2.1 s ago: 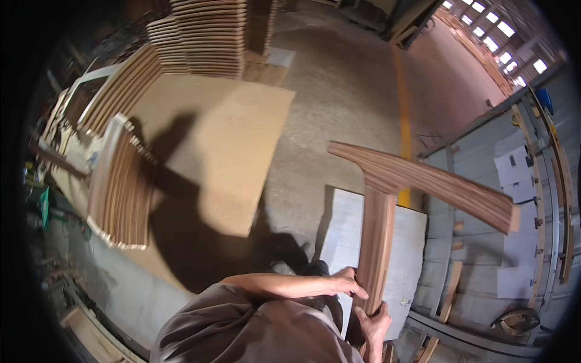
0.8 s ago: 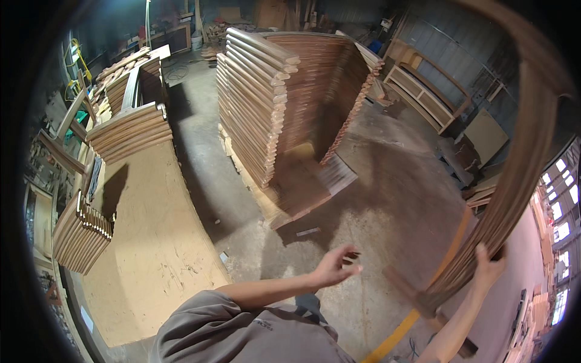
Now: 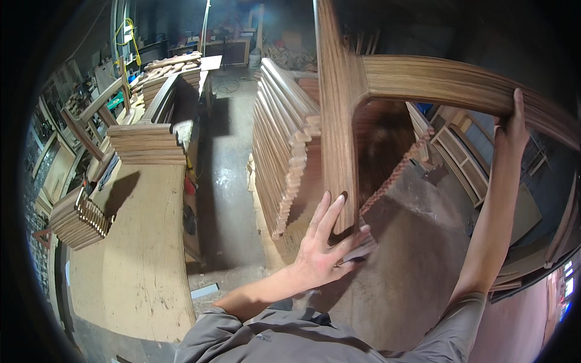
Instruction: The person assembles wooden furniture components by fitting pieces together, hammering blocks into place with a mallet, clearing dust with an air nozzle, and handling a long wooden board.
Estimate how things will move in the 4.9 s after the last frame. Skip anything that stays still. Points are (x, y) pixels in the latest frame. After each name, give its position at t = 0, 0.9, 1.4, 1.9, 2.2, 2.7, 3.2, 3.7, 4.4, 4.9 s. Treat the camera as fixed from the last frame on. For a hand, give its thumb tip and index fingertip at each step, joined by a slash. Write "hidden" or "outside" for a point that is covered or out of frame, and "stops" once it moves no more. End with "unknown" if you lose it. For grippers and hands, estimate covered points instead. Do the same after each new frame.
U-shaped dark wooden chair frame: (454, 83) (362, 63) (354, 74) (350, 71) (342, 70) (338, 69) (362, 74) (341, 76) stops
left hand: (356, 256)/(363, 227) (315, 141)/(312, 117) (316, 127)/(314, 105) (327, 123)/(302, 101) (311, 118)/(302, 100) (309, 112)/(301, 93) (300, 135)/(281, 122) (302, 162)/(271, 148) (254, 169)/(248, 168) (296, 157)/(279, 155)
right hand: (516, 90)/(514, 95) (387, 64)/(385, 68) (359, 75)/(357, 79) (358, 96)/(372, 81) (354, 87)/(365, 75) (352, 83)/(361, 73) (354, 82)/(362, 71) (366, 124)/(375, 115) (415, 148)/(427, 148) (417, 147)/(426, 148)

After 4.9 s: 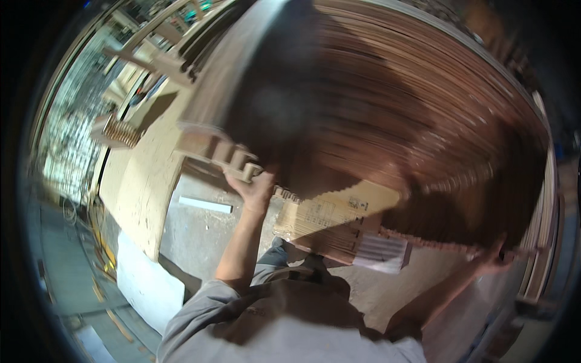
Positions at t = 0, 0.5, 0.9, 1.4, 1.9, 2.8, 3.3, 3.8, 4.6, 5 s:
left hand: (273, 160)/(245, 149) (259, 184)/(210, 153) (197, 270)/(193, 266) (161, 288)/(158, 285) (180, 316)/(182, 315) (111, 248)/(111, 245) (107, 218)/(108, 217) (103, 181)/(105, 179) (106, 149)/(108, 148) (114, 134)/(116, 134)
right hand: (503, 235)/(510, 246) (436, 236)/(439, 238) (250, 263)/(252, 262) (167, 272)/(167, 269) (128, 255)/(128, 252) (93, 198)/(93, 197) (97, 171)/(97, 170) (99, 163)/(100, 161) (108, 126)/(109, 126) (113, 113)/(114, 113)

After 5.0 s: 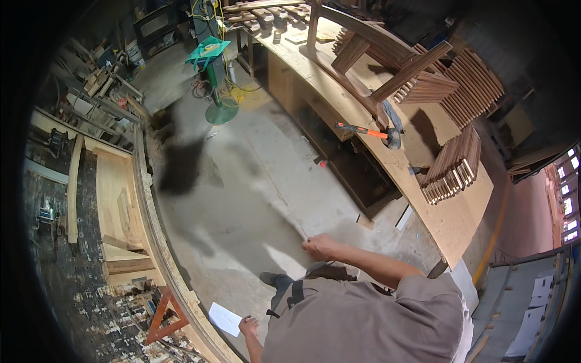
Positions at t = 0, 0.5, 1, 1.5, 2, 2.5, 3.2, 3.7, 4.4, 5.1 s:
left hand: (251, 318)/(249, 315) (240, 314)/(243, 313) (244, 303)/(243, 303) (267, 241)/(263, 239) (273, 197)/(270, 196) (288, 170)/(284, 169) (289, 182)/(286, 182) (294, 186)/(290, 185) (307, 227)/(306, 228) (284, 269)/(282, 268)
right hand: (310, 251)/(311, 249) (288, 257)/(289, 254) (349, 187)/(350, 184) (370, 124)/(384, 123) (370, 126)/(380, 124) (371, 125)/(382, 123) (375, 123)/(377, 127) (371, 121)/(382, 123) (380, 125)/(380, 129) (289, 144)/(299, 146)

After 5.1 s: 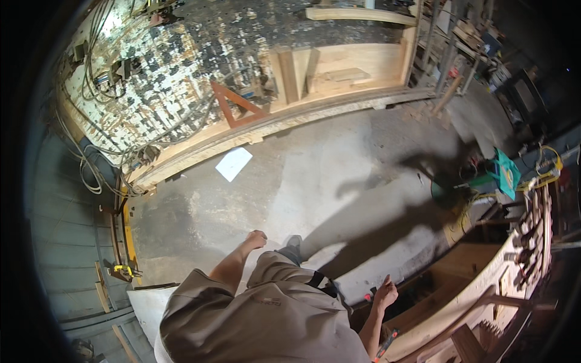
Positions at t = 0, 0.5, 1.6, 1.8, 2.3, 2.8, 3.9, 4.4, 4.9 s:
left hand: (264, 241)/(267, 239) (269, 202)/(270, 200) (287, 66)/(283, 53) (290, 67)/(289, 51) (287, 67)/(284, 56) (282, 72)/(278, 57) (383, 95)/(381, 92) (367, 125)/(366, 122) (297, 150)/(294, 147)
right hand: (389, 276)/(385, 285) (377, 207)/(379, 211) (304, 62)/(301, 54) (304, 63)/(303, 61) (299, 72)/(298, 66) (347, 97)/(347, 96) (398, 233)/(393, 236) (381, 335)/(376, 333) (378, 319)/(374, 318)

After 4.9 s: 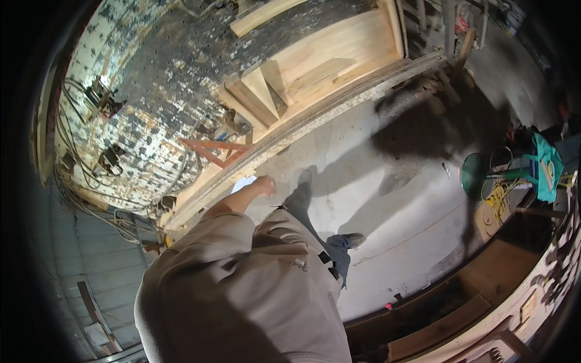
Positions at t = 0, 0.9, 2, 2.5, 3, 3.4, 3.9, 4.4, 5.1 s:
black rubber mallet with orange handle: hidden (274, 65) (262, 112) (338, 189) (369, 256) (389, 241) (419, 201) (439, 172) (451, 176)
pale triangular wooden wedge: (260, 89) (260, 89) (260, 89) (268, 85) (301, 89) (377, 95) (422, 84) (448, 84) (449, 103)
left hand: (274, 192)/(273, 188) (246, 90)/(241, 76) (250, 86)/(247, 75) (273, 93)/(274, 82) (280, 80)/(279, 77) (368, 88)/(360, 80) (415, 79)/(407, 75) (442, 85)/(435, 76) (423, 96)/(418, 92)
right hand: (370, 348)/(366, 348) (304, 125)/(318, 113) (297, 136)/(310, 128) (335, 218)/(333, 228) (355, 260)/(353, 263) (370, 250)/(368, 255) (392, 219)/(391, 222) (417, 189)/(418, 191) (438, 191)/(438, 195)

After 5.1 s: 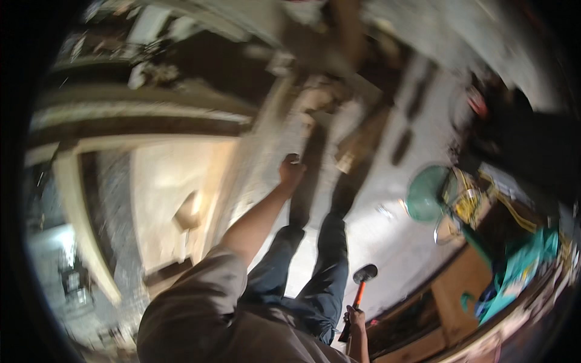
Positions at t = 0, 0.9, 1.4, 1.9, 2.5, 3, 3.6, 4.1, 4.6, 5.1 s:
black rubber mallet with orange handle: (360, 292) (364, 257) (186, 208) (176, 205) (129, 238) (162, 205) (157, 149) (164, 133) (163, 140) (157, 152)
left hand: (304, 165)/(296, 156) (146, 136)/(130, 122) (146, 215)/(134, 201) (148, 219)/(135, 207) (150, 215)/(137, 208) (140, 220)/(128, 210) (146, 219)/(132, 213) (210, 278)/(203, 270) (232, 288)/(230, 282) (227, 285)/(227, 280)
right hand: (347, 306)/(348, 309) (356, 287)/(360, 292) (204, 237)/(211, 228) (186, 216)/(192, 204) (134, 250)/(132, 237) (170, 226)/(176, 219) (161, 157)/(163, 141) (165, 130)/(168, 113) (169, 137)/(169, 122) (163, 157)/(168, 143)

